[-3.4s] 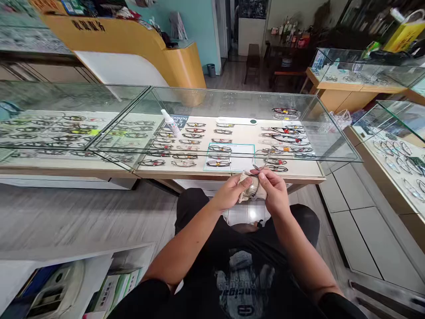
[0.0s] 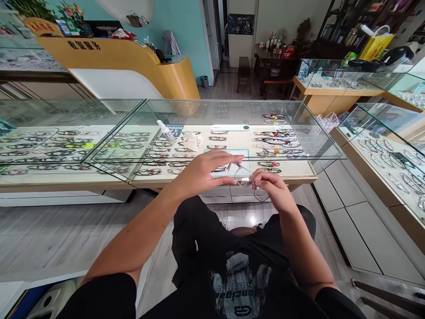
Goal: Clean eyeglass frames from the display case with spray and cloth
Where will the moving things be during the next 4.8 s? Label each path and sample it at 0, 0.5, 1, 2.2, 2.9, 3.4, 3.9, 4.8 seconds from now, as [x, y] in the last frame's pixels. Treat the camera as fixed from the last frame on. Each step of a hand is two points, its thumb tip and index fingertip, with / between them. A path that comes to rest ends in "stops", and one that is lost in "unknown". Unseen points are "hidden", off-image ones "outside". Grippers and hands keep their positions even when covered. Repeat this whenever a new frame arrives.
clear gray eyeglasses: [250, 183] [252, 187] [248, 163] hidden hidden hidden hidden [256, 117]
left hand: [239, 185]/[245, 162] [240, 189]/[245, 174] [228, 171]/[225, 152] unknown
right hand: [255, 181]/[255, 191] [260, 175]/[256, 186] [287, 163]/[273, 156] unknown

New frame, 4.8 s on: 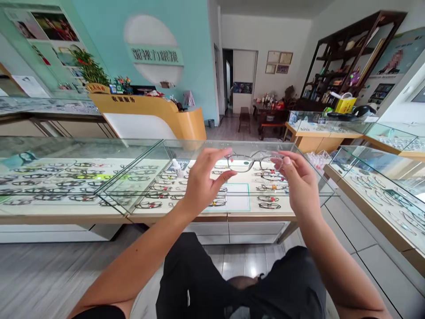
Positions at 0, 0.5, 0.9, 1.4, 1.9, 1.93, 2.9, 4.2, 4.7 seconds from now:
clear gray eyeglasses: [255, 162] [250, 207] [249, 207] [245, 208] [241, 211] [240, 211] [246, 228] hidden hidden
left hand: [236, 172]/[232, 151] [234, 214]/[234, 198] [234, 214]/[234, 197] [233, 212]/[230, 199] [229, 214]/[227, 201] [229, 214]/[227, 201] [234, 224]/[239, 209] [236, 186]/[228, 192] [237, 187]/[229, 193]
right hand: [285, 159]/[280, 154] [271, 205]/[266, 203] [272, 204]/[265, 203] [268, 205]/[261, 204] [264, 209]/[259, 208] [264, 209]/[259, 208] [250, 225]/[245, 228] [273, 163]/[273, 162] [273, 165]/[273, 163]

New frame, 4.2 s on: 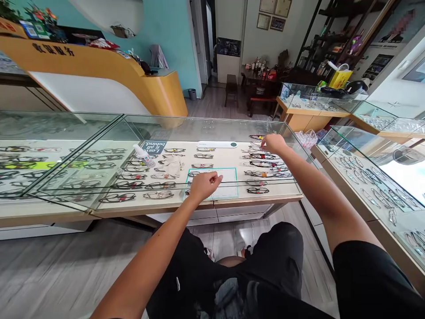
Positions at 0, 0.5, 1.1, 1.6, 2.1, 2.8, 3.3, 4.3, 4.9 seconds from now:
black round eyeglasses: hidden hidden hidden [250, 144] [220, 161] [221, 166] [225, 171] [234, 171] [244, 190]
left hand: [221, 177]/[212, 185] [222, 178]/[213, 186] [225, 167]/[219, 171] [204, 157]/[206, 167] [218, 164]/[219, 169] [222, 169]/[221, 169] [225, 175]/[223, 175] [215, 165]/[215, 161] [230, 182]/[230, 180]
right hand: [263, 149]/[262, 147] [263, 150]/[263, 149] [264, 156]/[262, 153] [257, 147]/[256, 145] [224, 163]/[221, 160] [229, 163]/[226, 158] [226, 171]/[230, 174] [235, 171]/[237, 173] [246, 190]/[248, 190]

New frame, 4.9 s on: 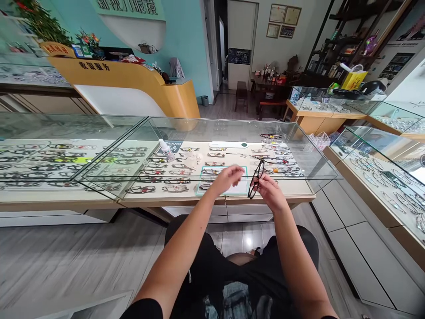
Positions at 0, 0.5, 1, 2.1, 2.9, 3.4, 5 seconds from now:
black round eyeglasses: [256, 179] [250, 190] [261, 188] [270, 193] [250, 195] [244, 199] [255, 190]
small white spray bottle: [167, 151] [167, 151] [167, 151] [165, 148] [222, 192] [233, 194] [159, 150]
left hand: [243, 172]/[242, 171] [249, 188]/[244, 192] [235, 188]/[231, 192] [177, 146]/[173, 149] [223, 178]/[222, 203] [238, 184]/[231, 203] [170, 157]/[163, 149]
right hand: [259, 179]/[261, 180] [254, 192]/[253, 193] [264, 190]/[260, 190] [274, 194]/[272, 193] [253, 195]/[255, 200] [246, 200]/[248, 204] [258, 190]/[259, 194]

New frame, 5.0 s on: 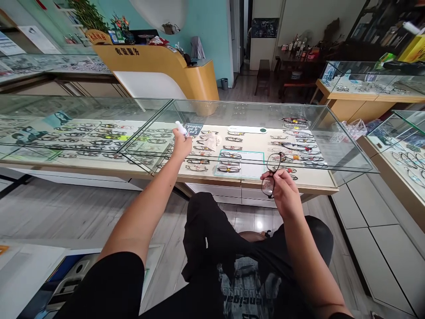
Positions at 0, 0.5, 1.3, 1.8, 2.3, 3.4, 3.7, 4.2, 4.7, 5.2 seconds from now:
black round eyeglasses: [272, 174] [271, 173] [274, 177] [271, 178] [276, 177] [259, 175] [259, 175] [262, 176] stops
beige cleaning cloth: [211, 141] [211, 141] [211, 141] [215, 140] [215, 136] [257, 160] stops
left hand: [191, 138]/[185, 130] [190, 140]/[178, 130] [209, 142]/[209, 134] [220, 142]/[214, 137] [212, 128]/[211, 130] [258, 161]/[257, 156] [254, 154]/[253, 159] [266, 169]/[263, 167] stops
right hand: [275, 174]/[276, 179] [275, 174]/[277, 178] [278, 177]/[279, 181] [275, 177]/[276, 182] [280, 177]/[281, 181] [261, 174]/[263, 178] [261, 175]/[262, 180] [261, 176]/[261, 180] [264, 177]/[264, 179] [264, 175]/[264, 178]

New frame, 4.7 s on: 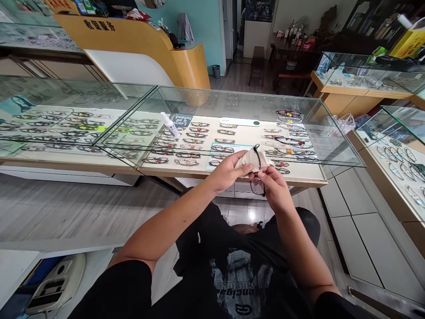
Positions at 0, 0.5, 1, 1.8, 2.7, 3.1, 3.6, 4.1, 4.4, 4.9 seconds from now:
beige cleaning cloth: [252, 160] [252, 159] [245, 168] [241, 174] [241, 166] [245, 165] [250, 170] [242, 175] [244, 170] [244, 176]
left hand: [260, 166]/[256, 164] [262, 165]/[256, 164] [245, 151]/[247, 156] [233, 148]/[237, 150] [241, 152]/[233, 159] [243, 164]/[243, 158] [253, 165]/[254, 168] [250, 158]/[249, 161] [257, 170]/[252, 165] [250, 163]/[248, 169]
right hand: [258, 173]/[257, 175] [258, 172]/[258, 174] [266, 167]/[265, 173] [267, 168]/[264, 174] [254, 175]/[254, 179] [257, 173]/[257, 179] [258, 172]/[258, 178] [252, 175]/[253, 181] stops

